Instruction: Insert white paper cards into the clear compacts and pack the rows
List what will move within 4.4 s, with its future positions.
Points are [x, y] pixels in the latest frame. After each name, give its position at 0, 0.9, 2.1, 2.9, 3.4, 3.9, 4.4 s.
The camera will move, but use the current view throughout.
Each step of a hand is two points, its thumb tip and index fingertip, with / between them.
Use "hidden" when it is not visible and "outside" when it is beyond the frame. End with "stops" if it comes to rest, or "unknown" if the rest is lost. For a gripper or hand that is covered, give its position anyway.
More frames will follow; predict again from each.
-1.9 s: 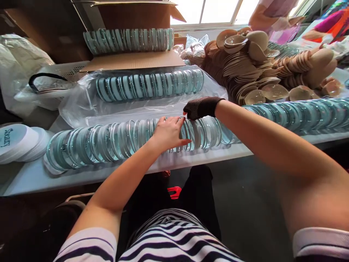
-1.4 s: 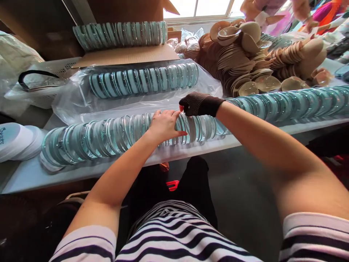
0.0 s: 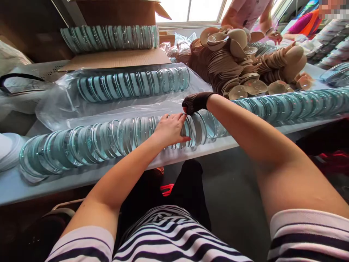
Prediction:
left hand: [191, 138]/[187, 114] [189, 137]/[186, 114] [211, 132]/[206, 110] [209, 130]/[204, 112] [215, 131]/[209, 107] [209, 131]/[206, 112] [208, 131]/[205, 111]
right hand: [189, 113]/[186, 114] [196, 152]/[192, 150] [220, 108]/[216, 103] [197, 109]/[200, 104] [211, 109]/[210, 108] [211, 112]/[209, 111] [214, 145]/[213, 147]

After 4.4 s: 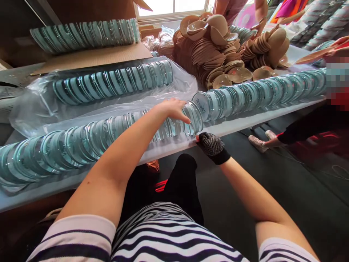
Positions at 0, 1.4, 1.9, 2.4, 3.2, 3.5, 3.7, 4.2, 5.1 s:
stack of white printed paper cards: hidden [2, 176] [29, 176] [8, 182] [7, 219] [25, 189] [28, 185] [39, 183] [52, 179]
left hand: [188, 124]/[187, 104] [19, 176]/[4, 167] [39, 173]/[35, 165] [18, 200]/[2, 198] [8, 224]/[3, 216] [6, 199]/outside [27, 188]/[1, 184] [41, 186]/[26, 177] [48, 182]/[36, 173]

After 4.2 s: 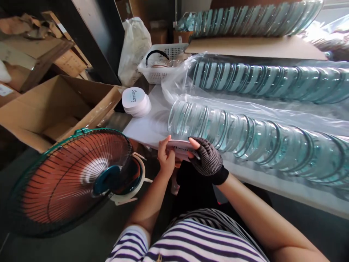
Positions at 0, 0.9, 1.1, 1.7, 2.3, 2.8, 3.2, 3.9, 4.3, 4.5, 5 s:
stack of white printed paper cards: [182, 148] [186, 149] [184, 152] [240, 191] [287, 222] [281, 221] [289, 220] [283, 176] outside outside outside
left hand: [170, 147]/[169, 135] [179, 148]/[177, 137] [182, 151]/[171, 137] [228, 197]/[224, 180] [282, 219]/[274, 199] [276, 223]/[272, 198] [286, 221]/[276, 196] [282, 188]/[262, 167] outside outside outside
right hand: [190, 150]/[186, 137] [193, 149]/[188, 138] [192, 153]/[190, 147] [270, 185]/[244, 175] [331, 227]/[280, 201] [324, 236]/[281, 212] [341, 228]/[285, 197] [313, 210]/[285, 195] outside outside outside

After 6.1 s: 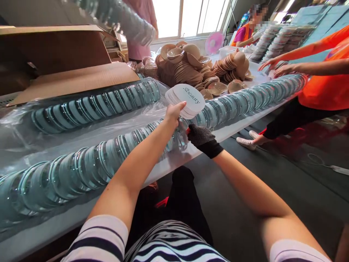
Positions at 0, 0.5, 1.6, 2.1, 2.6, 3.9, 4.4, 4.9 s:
stack of white printed paper cards: [185, 100] [186, 99] [177, 110] [152, 101] [157, 106] [155, 105] [154, 105] [133, 111]
white printed paper card: hidden hidden hidden [187, 153] [173, 143] [166, 144] hidden hidden
left hand: [186, 101]/[187, 100] [188, 102]/[189, 102] [177, 120]/[172, 118] [152, 104]/[147, 98] [156, 107]/[153, 98] [156, 109]/[153, 102] [155, 114]/[153, 112] [132, 112]/[128, 106]
right hand: [189, 130]/[186, 131] [181, 136]/[183, 140] [192, 121]/[201, 106] [197, 162]/[196, 159] [178, 140]/[181, 138] [166, 142]/[165, 144] [177, 111]/[182, 95] [186, 149]/[193, 138]

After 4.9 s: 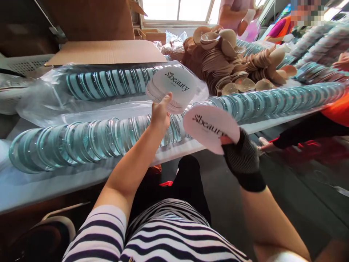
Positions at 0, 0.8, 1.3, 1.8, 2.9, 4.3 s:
stack of white printed paper cards: [171, 89] [167, 90] [168, 88] [166, 90] [155, 84] [149, 89]
white printed paper card: [210, 128] [188, 128] [181, 125] [176, 128] hidden hidden
left hand: [171, 90]/[166, 83] [164, 88]/[161, 85] [163, 88]/[163, 86] [166, 90]/[163, 86] [154, 92]/[151, 88] [141, 88]/[143, 87]
right hand: [221, 132]/[226, 124] [197, 121]/[198, 120] [184, 125]/[184, 126] [175, 127]/[176, 129] unknown

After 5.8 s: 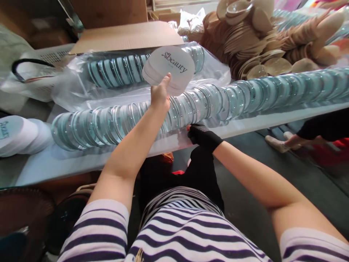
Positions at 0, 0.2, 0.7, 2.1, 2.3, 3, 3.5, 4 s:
stack of white printed paper cards: [169, 71] [173, 71] [167, 84] [151, 77] [149, 77] [150, 76] [132, 79] [137, 79]
white printed paper card: hidden hidden [185, 75] [175, 119] hidden hidden hidden hidden
white printed paper card: hidden hidden hidden hidden hidden hidden [163, 63] [166, 131]
left hand: [168, 68]/[162, 64] [175, 78]/[166, 70] [167, 93]/[160, 87] [149, 79]/[144, 71] [144, 74]/[143, 69] [151, 79]/[144, 70] [143, 87]/[140, 83] [137, 83]/[130, 71]
right hand: [185, 129]/[189, 134] [205, 102]/[202, 100] [202, 82]/[215, 54] [182, 112]/[182, 112] unknown

